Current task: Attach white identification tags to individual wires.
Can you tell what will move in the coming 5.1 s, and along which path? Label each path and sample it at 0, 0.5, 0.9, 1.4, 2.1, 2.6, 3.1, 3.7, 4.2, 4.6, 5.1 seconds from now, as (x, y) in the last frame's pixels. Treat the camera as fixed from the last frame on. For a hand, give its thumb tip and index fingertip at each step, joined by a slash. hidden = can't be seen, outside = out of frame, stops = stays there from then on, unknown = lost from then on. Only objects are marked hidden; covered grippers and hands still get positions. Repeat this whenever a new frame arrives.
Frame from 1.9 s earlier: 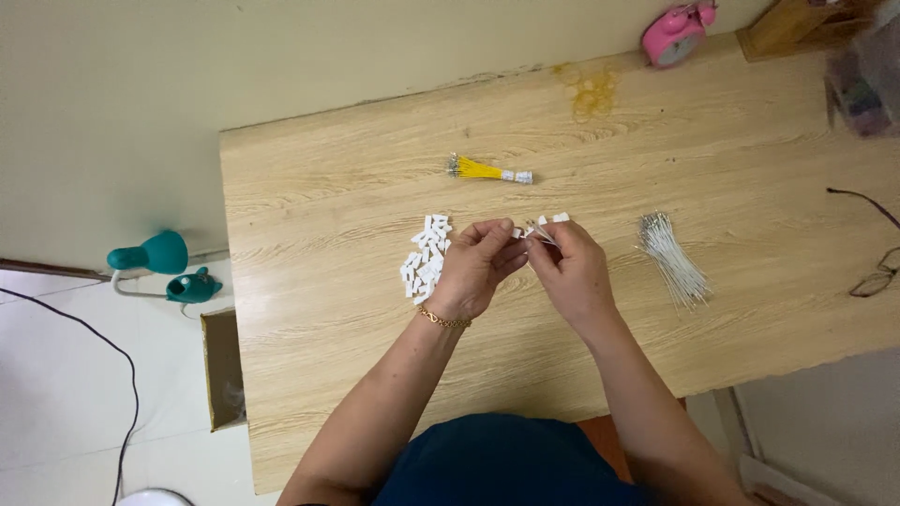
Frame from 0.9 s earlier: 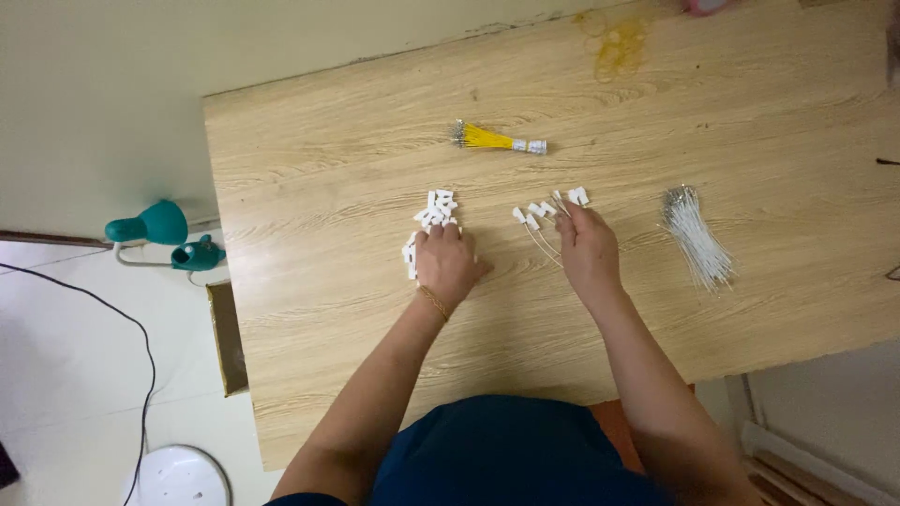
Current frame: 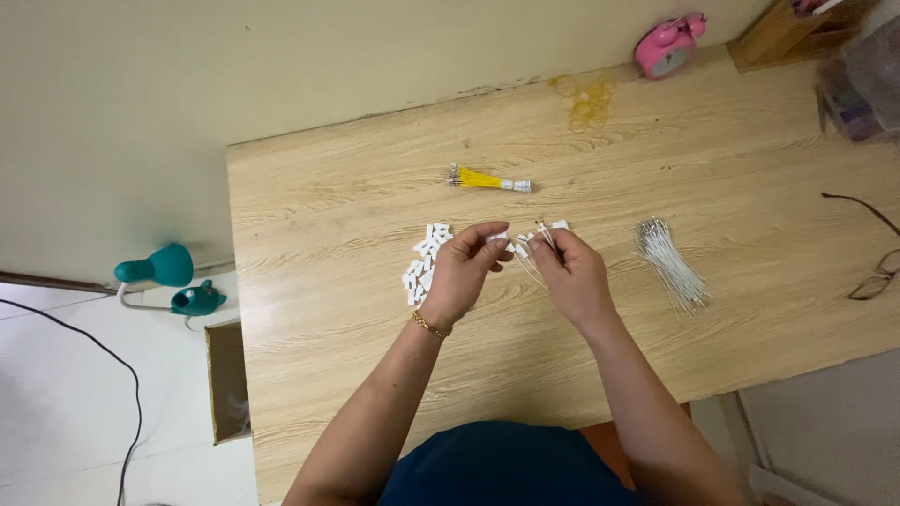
white plastic tag: (498, 238) (509, 238) (504, 240) (505, 243) (505, 251) (498, 274) (503, 259) stops
small bunch of white wires: (547, 238) (542, 243) (544, 240) (544, 246) (537, 256) (524, 277) (540, 254) (536, 255) (543, 255) (535, 255) (534, 259)
left hand: (501, 242)/(507, 227) (505, 242)/(519, 229) (504, 242)/(512, 226) (503, 245)/(513, 237) (506, 252)/(515, 245) (501, 276)/(506, 272) (451, 257)/(448, 254) (460, 267)/(462, 265) (499, 253)/(507, 239) (495, 249)/(506, 242) (500, 250)/(511, 249)
right hand: (536, 245)/(534, 243) (534, 247)/(535, 244) (529, 249)/(531, 245) (535, 253)/(542, 245) (524, 260)/(526, 255) (512, 281)/(518, 279) (539, 258)/(535, 255) (522, 259)/(521, 257) (529, 258)/(533, 251) (524, 262)/(530, 253) (524, 264)/(528, 259)

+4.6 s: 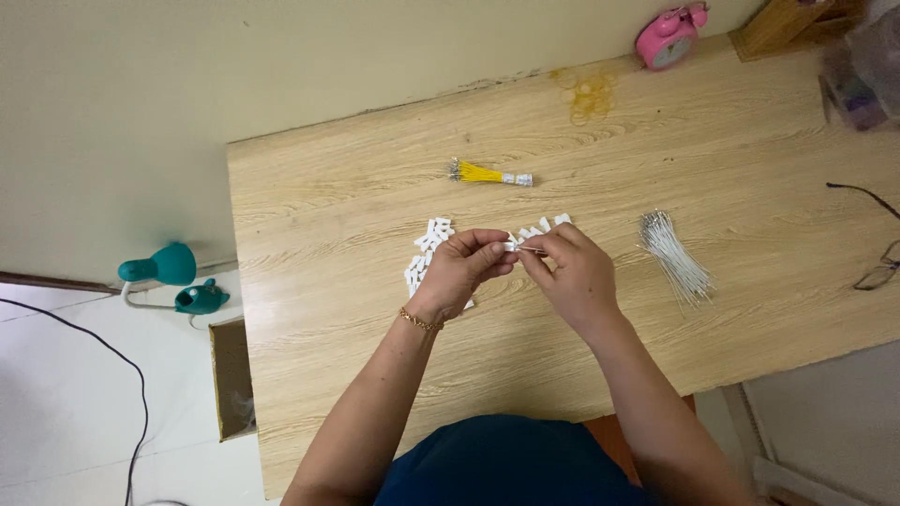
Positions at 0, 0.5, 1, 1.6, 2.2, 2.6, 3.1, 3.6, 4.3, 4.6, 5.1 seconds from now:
white plastic tag: hidden hidden hidden hidden hidden (464, 238) (511, 235) (504, 225) (513, 235) (515, 237) (516, 247)
left hand: (493, 244)/(504, 237) (498, 245)/(509, 244) (448, 246)/(447, 238) (452, 266)/(449, 263) (456, 246)/(452, 242) (468, 240)/(468, 233) (511, 241)/(522, 221) (487, 216)/(493, 217) (501, 226)/(503, 229) (501, 226)/(502, 229) (508, 238)/(508, 245)

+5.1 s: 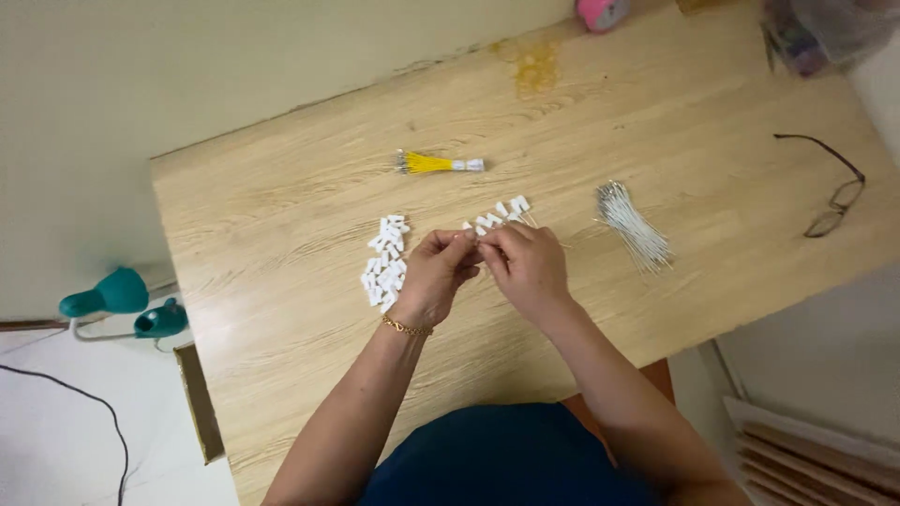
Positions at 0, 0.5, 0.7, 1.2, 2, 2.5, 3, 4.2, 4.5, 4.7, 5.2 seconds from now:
white plastic tag: hidden hidden hidden hidden (442, 218) (460, 238) (462, 242) (491, 256) stops
small bunch of white wires: (485, 242) (511, 274) (511, 274) (511, 274) hidden hidden hidden hidden hidden hidden hidden
white wire: hidden hidden hidden (600, 203) (487, 230) (469, 249) (469, 248) (506, 259) (511, 269) stops
small bunch of white wires: hidden hidden hidden hidden hidden hidden hidden hidden hidden (617, 221) (645, 195)
left hand: (465, 232)/(467, 239) (410, 237)/(394, 214) (408, 237)/(391, 216) (409, 240)/(400, 216) (439, 219)/(443, 208) (444, 241)/(453, 226) (446, 240)/(457, 233) (374, 232)/(370, 221) (382, 238)/(380, 230) (382, 239)/(379, 233) (379, 235)/(371, 224)
right hand: (483, 246)/(491, 245) (544, 232)/(548, 229) (593, 231)/(597, 225) (595, 212)/(605, 212) (493, 231)/(493, 222) (475, 250)/(483, 243) (476, 252)/(480, 241) (495, 248)/(499, 245) (577, 220)/(583, 214) (616, 221)/(627, 217) (646, 205)/(651, 204)

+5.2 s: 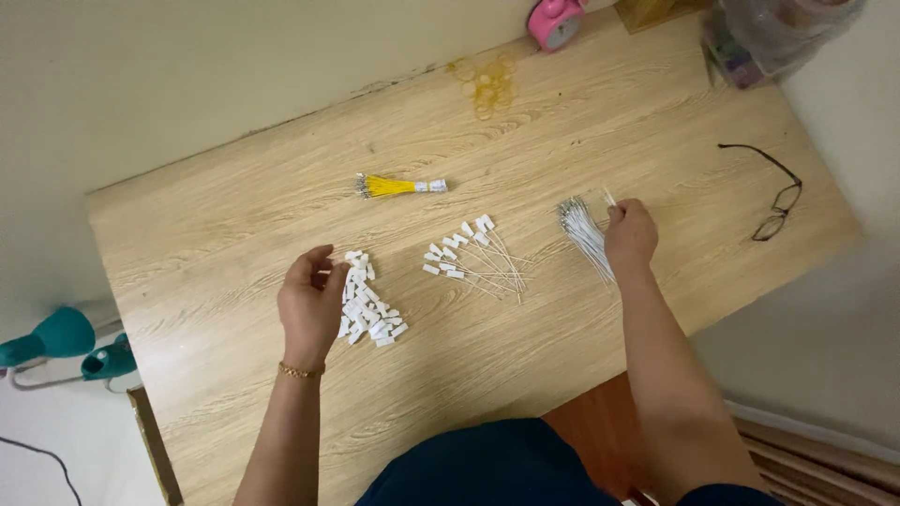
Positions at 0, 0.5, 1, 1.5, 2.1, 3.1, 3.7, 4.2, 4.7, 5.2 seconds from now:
white plastic tag: (335, 259) (423, 250) (423, 259) (425, 264) (433, 271) (421, 268) (448, 271) (448, 271) hidden hidden
small bunch of white wires: (610, 201) (532, 211) (468, 260) (461, 268) (457, 278) (445, 278) (472, 257) (460, 253) (464, 249) (452, 260)
left hand: (344, 266)/(334, 255) (422, 256)/(423, 243) (401, 261)/(408, 248) (405, 266)/(419, 249) (416, 275)/(420, 262) (419, 274)/(415, 252) (341, 264)/(339, 256) (366, 268)/(360, 262) (399, 264)/(398, 251) (420, 274)/(424, 264)
right hand: (613, 210)/(617, 208) (504, 228)/(505, 228) (451, 275)/(453, 267) (445, 280)/(450, 269) (446, 291)/(457, 275) (442, 287)/(449, 276) (476, 265)/(478, 259) (453, 255)/(452, 254) (445, 260)/(447, 258) (443, 273)/(444, 261)

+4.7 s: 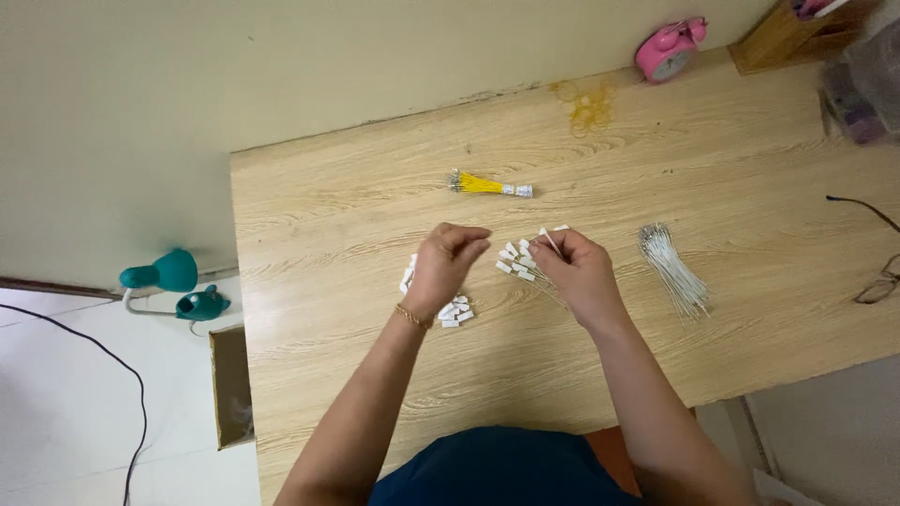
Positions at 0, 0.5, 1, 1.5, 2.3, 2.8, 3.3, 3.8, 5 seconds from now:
white plastic tag: hidden (511, 248) (506, 246) (505, 246) (507, 269) (502, 263) hidden hidden hidden
white plastic tag: hidden hidden hidden hidden hidden hidden (487, 241) (516, 259) (501, 270)
small bunch of white wires: (551, 242) (543, 245) (550, 250) (537, 244) (525, 269) (542, 248) (540, 250) (554, 259) (523, 272)
left hand: (486, 246)/(487, 235) (511, 252)/(515, 245) (504, 252)/(512, 235) (500, 248)/(510, 237) (442, 253)/(442, 246) (433, 256)/(428, 250) (483, 244)/(491, 226) (498, 254)/(509, 243) (426, 248)/(428, 243)
right hand: (532, 248)/(533, 247) (533, 254)/(535, 245) (536, 257)/(542, 248) (530, 259)/(535, 254) (519, 275)/(522, 271) (534, 253)/(532, 241) (523, 254)/(522, 249) (537, 260)/(541, 252) (527, 275)/(524, 271)

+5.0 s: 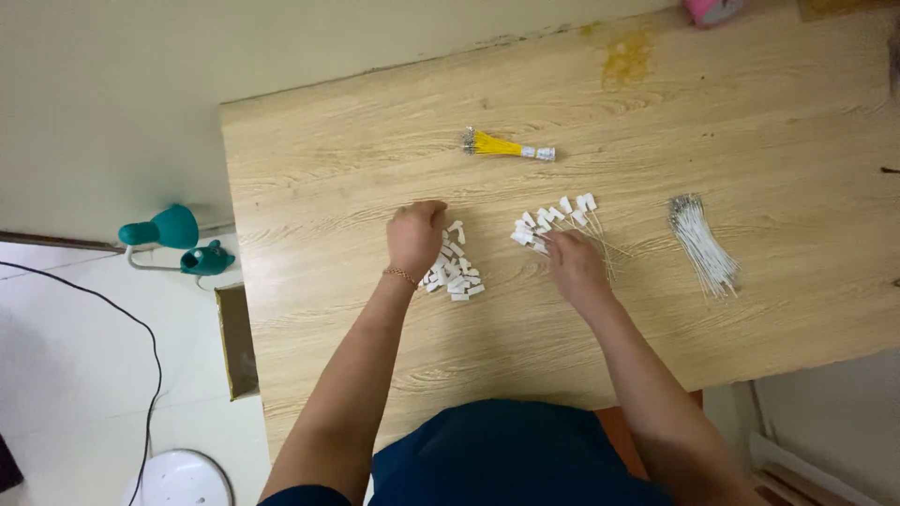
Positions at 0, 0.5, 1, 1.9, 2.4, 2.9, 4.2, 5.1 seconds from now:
white plastic tag: (522, 238) (520, 256) stops
white plastic tag: hidden hidden (498, 200) (521, 213) (521, 217) (533, 218) (539, 246) (539, 246)
small bunch of white wires: (544, 239) (550, 229) (549, 219) (563, 229) (552, 231) (566, 232) (570, 262) (570, 262)
small bunch of white wires: hidden hidden hidden hidden hidden hidden (677, 228) (708, 183)
left hand: (441, 210)/(442, 204) (458, 232)/(457, 227) (487, 199)/(499, 191) (520, 217)/(522, 200) (524, 218)/(530, 201) (530, 220)/(533, 211) (458, 242)/(452, 232) (506, 224)/(509, 209)
right hand: (549, 242)/(545, 238) (549, 233)/(552, 230) (545, 226)/(543, 219) (558, 235)/(564, 226) (548, 240)/(558, 234) (556, 233)/(562, 230) (679, 228)/(689, 225) (706, 188)/(705, 185)

